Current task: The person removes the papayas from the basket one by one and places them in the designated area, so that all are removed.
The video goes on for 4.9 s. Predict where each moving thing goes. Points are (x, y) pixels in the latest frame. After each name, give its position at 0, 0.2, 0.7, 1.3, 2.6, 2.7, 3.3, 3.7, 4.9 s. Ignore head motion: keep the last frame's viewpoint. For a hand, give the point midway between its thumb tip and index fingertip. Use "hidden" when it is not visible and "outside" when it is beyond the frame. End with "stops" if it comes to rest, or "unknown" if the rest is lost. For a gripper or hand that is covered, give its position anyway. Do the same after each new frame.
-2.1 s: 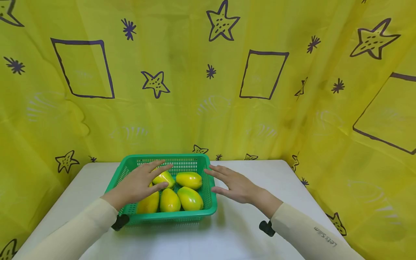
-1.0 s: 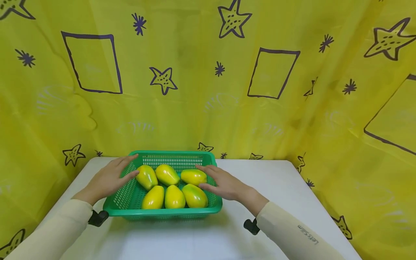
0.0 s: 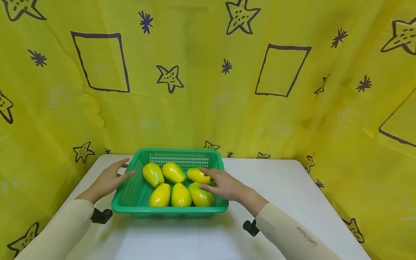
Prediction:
right hand: (201, 178) (201, 178) (200, 181) (199, 186) (197, 193) (197, 194) (197, 194) (198, 193) (199, 190)

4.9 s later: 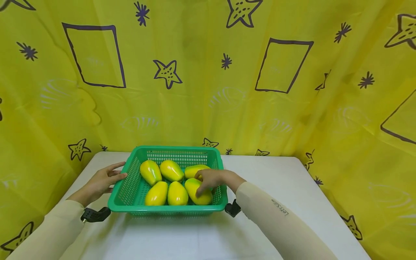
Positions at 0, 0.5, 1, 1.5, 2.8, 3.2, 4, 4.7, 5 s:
yellow-green papaya: (198, 191) (198, 191) (197, 190) (202, 185) (227, 166) (234, 165) (242, 173) (242, 178) (241, 181)
right hand: (197, 189) (198, 187) (200, 185) (206, 179) (233, 160) (240, 161) (247, 169) (247, 175) (245, 176)

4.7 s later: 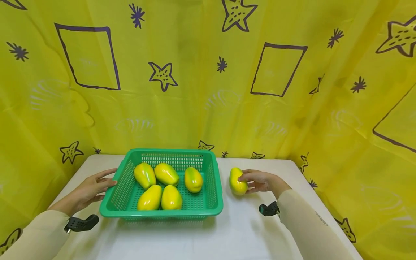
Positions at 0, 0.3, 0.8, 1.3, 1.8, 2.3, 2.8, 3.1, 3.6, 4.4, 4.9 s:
right hand: (243, 177) (241, 179) (239, 180) (239, 179) (244, 173) (246, 166) (224, 165) (212, 165) (197, 169) (194, 172) (194, 175)

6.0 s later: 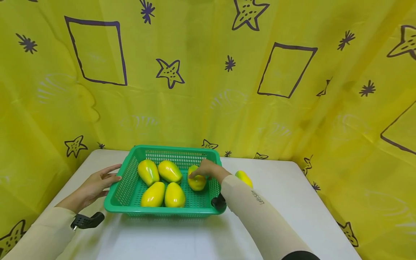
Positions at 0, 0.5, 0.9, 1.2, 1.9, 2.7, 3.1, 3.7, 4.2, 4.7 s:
yellow-green papaya: (197, 178) (197, 178) (196, 178) (196, 178) (197, 177) (194, 179) (194, 178) (198, 177) (203, 175) (215, 171)
right hand: (197, 174) (197, 175) (197, 174) (197, 174) (198, 174) (196, 176) (198, 174) (203, 172) (208, 170) (222, 166)

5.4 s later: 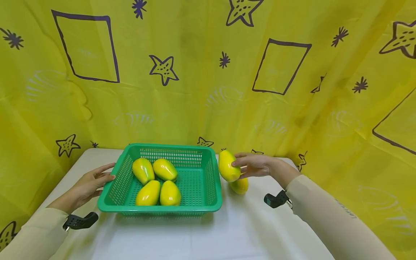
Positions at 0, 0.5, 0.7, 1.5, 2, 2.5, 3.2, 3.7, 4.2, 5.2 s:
yellow-green papaya: (229, 166) (242, 163) (247, 164) (259, 169) (259, 175) (257, 180) stops
right hand: (237, 161) (248, 160) (251, 161) (263, 167) (264, 174) (263, 179) (263, 179) (266, 175) (261, 164) (222, 157)

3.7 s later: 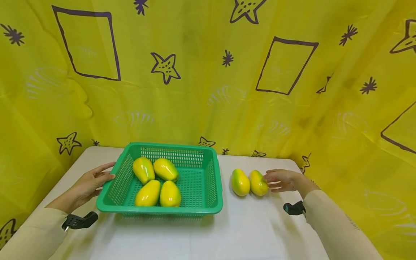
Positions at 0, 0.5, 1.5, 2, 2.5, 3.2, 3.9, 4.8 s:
right hand: (269, 177) (264, 166) (224, 158) (199, 166) (182, 180) (173, 190) (171, 192) (174, 194)

